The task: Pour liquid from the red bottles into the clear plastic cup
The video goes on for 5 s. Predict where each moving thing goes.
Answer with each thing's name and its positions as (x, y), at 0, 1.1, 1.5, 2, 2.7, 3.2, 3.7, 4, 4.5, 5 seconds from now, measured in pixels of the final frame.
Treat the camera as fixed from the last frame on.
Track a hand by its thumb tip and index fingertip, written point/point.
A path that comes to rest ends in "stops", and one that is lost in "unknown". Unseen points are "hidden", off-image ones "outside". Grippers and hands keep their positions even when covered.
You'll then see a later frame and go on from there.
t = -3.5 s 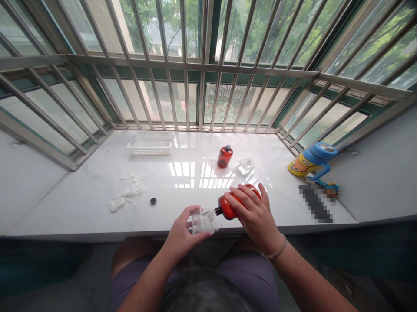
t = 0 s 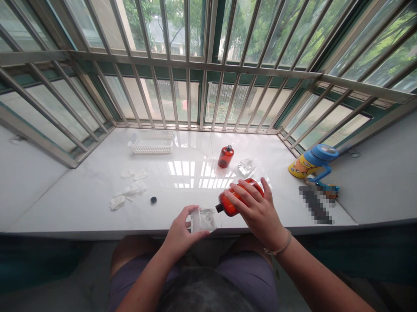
red bottle: (239, 198) (239, 197) (238, 196) (237, 195) (234, 194) (234, 193) (232, 191) stops
right hand: (238, 201)/(225, 193) (237, 200)/(224, 194) (237, 200)/(223, 194) (235, 200)/(221, 195) (232, 199)/(218, 195) (231, 198)/(217, 195) (229, 196)/(215, 195) (228, 197)/(214, 197) (226, 197)/(212, 196) (224, 199)/(211, 197)

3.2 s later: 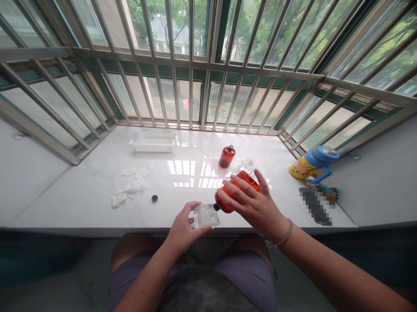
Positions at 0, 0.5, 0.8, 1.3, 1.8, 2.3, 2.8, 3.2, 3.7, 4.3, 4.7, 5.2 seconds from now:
red bottle: (236, 192) (234, 191) (233, 191) (232, 190) (231, 190) (231, 191) (235, 198) (234, 201) (229, 192) stops
clear square plastic cup: (207, 217) (208, 216) (207, 216) (207, 216) (207, 216) (207, 216) (205, 216) (198, 210) (193, 203) stops
small black bottle cap: (154, 198) (154, 198) (154, 198) (154, 198) (154, 198) (154, 198) (154, 198) (154, 198) (154, 198) (154, 198) (153, 198) (218, 212)
left hand: (211, 227)/(201, 205) (210, 227)/(200, 206) (210, 227)/(200, 206) (211, 227)/(200, 205) (211, 227)/(201, 205) (211, 227)/(201, 205) (209, 228)/(199, 207) (201, 219)/(193, 200) (196, 211)/(189, 194) (179, 204)/(169, 186) (155, 199)/(152, 195) (214, 209)/(216, 208)
right hand: (233, 197)/(219, 194) (231, 196)/(217, 194) (229, 196)/(216, 196) (228, 197)/(214, 195) (226, 198)/(214, 195) (227, 200)/(213, 198) (234, 202)/(221, 193) (228, 207)/(235, 189) (223, 199)/(231, 183) (225, 205)/(237, 186) (238, 212)/(247, 199) (223, 221)/(222, 208)

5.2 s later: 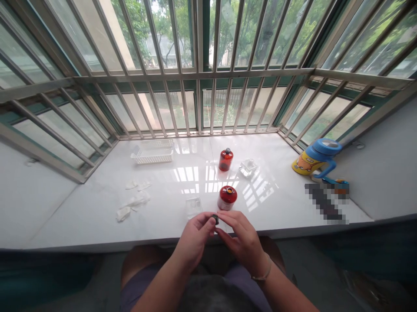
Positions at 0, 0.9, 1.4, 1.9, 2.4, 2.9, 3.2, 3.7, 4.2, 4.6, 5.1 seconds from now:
red bottle: (227, 198) (228, 195) (228, 196) (229, 196) (229, 196) (230, 188) (235, 177) stops
clear square plastic cup: (194, 208) (194, 208) (194, 208) (194, 208) (194, 208) (194, 208) (194, 208) (194, 208) (194, 208) (196, 212) (199, 215)
small black bottle cap: (214, 219) (230, 190) (231, 192) (231, 191) (231, 191) (233, 180) (238, 168) stops
clear plastic lid: (141, 198) (141, 198) (141, 198) (141, 198) (141, 198) (141, 198) (141, 198) (146, 192) (187, 202) (194, 207) (199, 209)
left hand: (213, 216)/(216, 214) (233, 202)/(230, 185) (233, 204)/(230, 187) (234, 204)/(230, 187) (235, 204)/(229, 187) (181, 208)/(183, 201) (136, 204)/(138, 197) (156, 195)/(152, 189) (191, 205)/(191, 199) (199, 214)/(195, 198) (204, 216)/(199, 201)
right hand: (223, 227)/(219, 215) (232, 195)/(226, 186) (230, 196)/(233, 189) (236, 198)/(243, 186) (228, 202)/(235, 185) (228, 191)/(234, 177) (234, 181)/(248, 166) (235, 208)/(243, 192) (226, 216)/(231, 200) (207, 218)/(205, 200) (212, 221)/(213, 200)

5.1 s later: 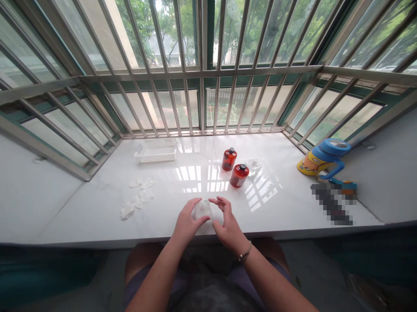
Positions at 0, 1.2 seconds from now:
clear square plastic cup: (203, 214) (214, 218)
clear plastic lid: (202, 209) (215, 214)
left hand: (208, 216)/(202, 200) (218, 221)/(215, 206)
right hand: (215, 221)/(217, 200) (217, 213)/(222, 208)

